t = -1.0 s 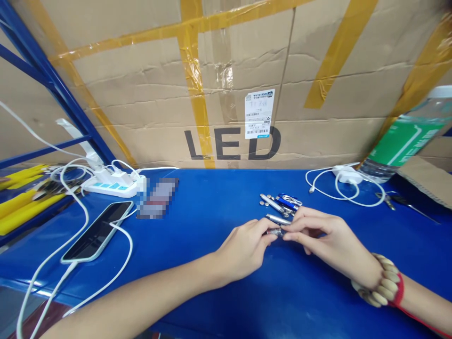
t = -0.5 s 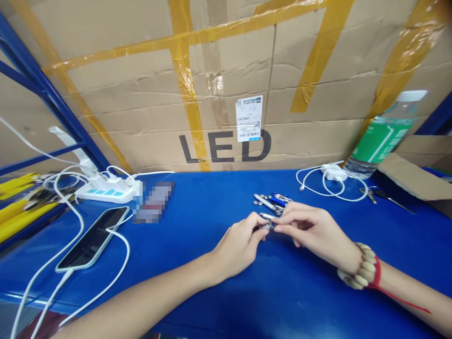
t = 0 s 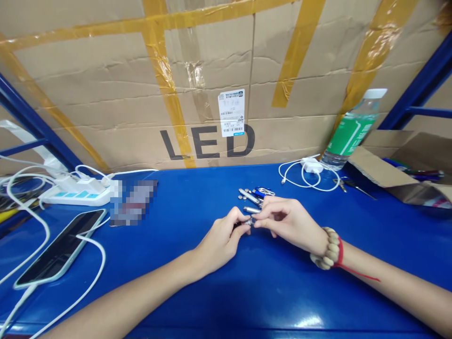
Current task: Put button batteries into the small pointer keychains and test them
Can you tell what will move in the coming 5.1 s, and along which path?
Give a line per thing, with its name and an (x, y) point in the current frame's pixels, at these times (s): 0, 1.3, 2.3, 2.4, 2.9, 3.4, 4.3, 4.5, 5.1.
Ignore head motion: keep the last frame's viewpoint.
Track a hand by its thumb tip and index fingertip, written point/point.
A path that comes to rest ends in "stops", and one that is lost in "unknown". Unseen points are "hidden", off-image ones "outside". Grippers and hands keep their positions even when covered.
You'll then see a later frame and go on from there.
left hand: (247, 223)/(247, 229) (247, 223)/(257, 223) (245, 219)/(252, 218) (245, 220)/(253, 220) (248, 220)/(254, 220) (248, 227)/(249, 231) (250, 225)/(258, 223) (249, 222)/(257, 222) (251, 228)/(257, 236)
right hand: (251, 223)/(255, 226) (248, 221)/(264, 232) (253, 220)/(253, 217) (253, 218)/(254, 220) (253, 218)/(255, 219) (258, 223)/(258, 229) (250, 224)/(264, 229) (254, 222)/(255, 216) (264, 222)/(259, 226)

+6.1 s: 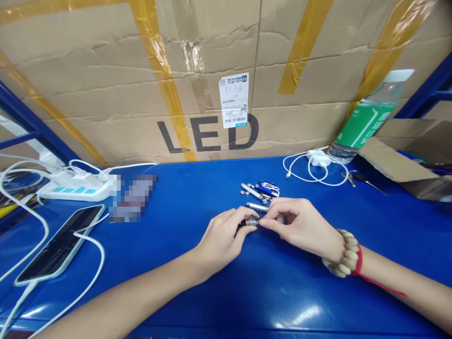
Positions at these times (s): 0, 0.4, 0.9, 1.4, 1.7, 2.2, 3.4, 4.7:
small silver pointer end cap: (257, 222) (259, 222) (255, 214) (260, 218) (260, 223) (261, 226) (257, 215) (263, 230)
left hand: (253, 223)/(259, 221) (255, 223)/(264, 218) (249, 217)/(257, 216) (250, 220)/(258, 224) (254, 225)/(262, 231) (255, 226)/(261, 231) (248, 217)/(258, 220) (256, 232)/(264, 230)
right hand: (255, 221)/(264, 229) (253, 224)/(267, 231) (256, 218)/(256, 211) (261, 219)/(262, 220) (264, 224)/(263, 227) (259, 225)/(271, 234) (268, 216)/(259, 213) (257, 234)/(268, 238)

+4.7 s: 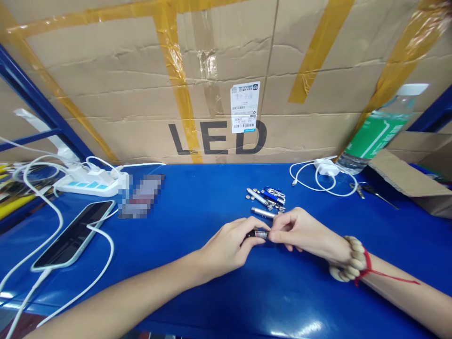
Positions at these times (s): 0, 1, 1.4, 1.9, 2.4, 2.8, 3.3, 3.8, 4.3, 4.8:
black pointer keychain body: (256, 234) (255, 233) (256, 237) (255, 233) (257, 227) (254, 218) (241, 206) (238, 205) (247, 214) (224, 190)
small silver pointer end cap: (268, 235) (268, 235) (267, 239) (266, 234) (265, 227) (262, 217) (248, 204) (244, 204) (276, 278) hidden
left hand: (261, 237)/(269, 235) (261, 235)/(265, 239) (261, 239)/(260, 244) (261, 235)/(263, 240) (259, 229)/(268, 226) (254, 221)/(261, 224) (251, 205)/(258, 213) (249, 204)/(250, 217) (260, 211)/(250, 222) (225, 185)/(228, 188)
right hand: (262, 239)/(272, 244) (271, 238)/(272, 240) (263, 241)/(270, 244) (260, 237)/(276, 246) (260, 227)/(272, 235) (269, 223)/(261, 214) (268, 204)/(251, 202) (255, 198)/(245, 203) (252, 204)/(256, 212) (251, 200)/(248, 193)

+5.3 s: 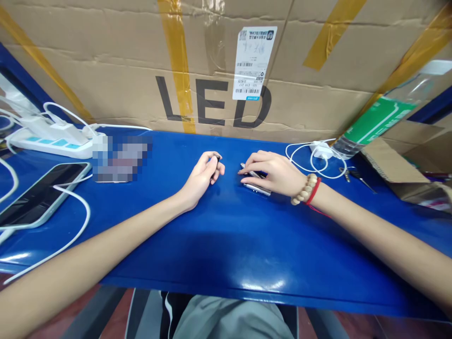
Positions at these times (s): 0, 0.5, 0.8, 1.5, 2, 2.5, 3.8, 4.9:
black pointer keychain body: (217, 158) (218, 161) (218, 160) (212, 163) (185, 169) (167, 182) (191, 209) (192, 220)
left hand: (215, 156)/(221, 160) (217, 157)/(222, 162) (216, 158)/(222, 163) (215, 165)/(218, 170) (200, 169)/(201, 173) (181, 184)/(180, 185) (210, 219)/(203, 198) (208, 223)/(206, 223)
right hand: (242, 182)/(239, 176) (236, 192)/(239, 190) (234, 191)/(239, 188) (235, 201)/(240, 193) outside outside (258, 250)/(262, 213) outside

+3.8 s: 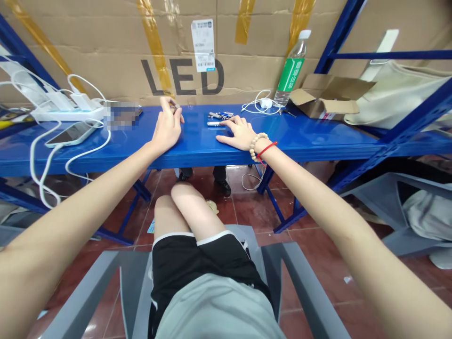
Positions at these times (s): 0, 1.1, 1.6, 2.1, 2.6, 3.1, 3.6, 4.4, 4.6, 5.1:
black pointer keychain body: (172, 105) (173, 106) (173, 110) (173, 105) (193, 101) (193, 104) (190, 107) (195, 109) stops
left hand: (182, 107)/(179, 104) (181, 107)/(180, 105) (179, 113)/(178, 109) (176, 104)/(178, 103) (195, 100)/(199, 102) (196, 104)/(196, 106) (195, 103)/(198, 103) (195, 107)/(200, 112) (195, 108)/(198, 111) (195, 111)/(195, 112)
right hand: (217, 137)/(219, 125) (235, 287)/(230, 285) unknown

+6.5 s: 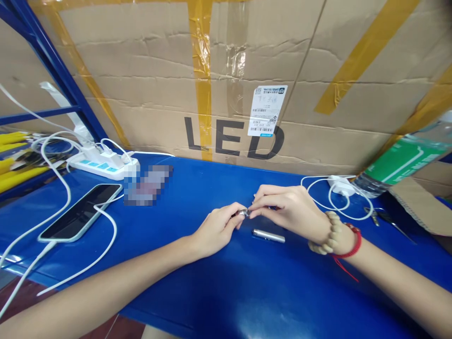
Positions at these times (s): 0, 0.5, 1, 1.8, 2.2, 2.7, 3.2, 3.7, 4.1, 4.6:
black pointer keychain body: (239, 213) (238, 217) (235, 214) (236, 213) (234, 215) (234, 214) (234, 212) (238, 218) (234, 215) (230, 208)
small silver pointer end cap: (246, 212) (248, 217) (246, 212) (246, 211) (245, 213) (245, 212) (245, 209) (250, 217) (247, 214) (244, 202)
left hand: (242, 214)/(247, 222) (243, 218)/(242, 223) (242, 214)/(252, 212) (242, 213)/(248, 214) (241, 215)/(239, 218) (242, 214)/(250, 212) (244, 211)/(248, 219) (245, 216)/(247, 218) (245, 217)/(251, 209) (241, 206)/(245, 207)
right hand: (251, 211)/(250, 215) (246, 220)/(253, 223) (245, 214)/(255, 223) (246, 212)/(249, 211) (244, 212)/(248, 215) (243, 212)/(254, 223) (252, 210)/(247, 211) (249, 217)/(253, 217) (246, 213)/(252, 218) (248, 207)/(245, 202)

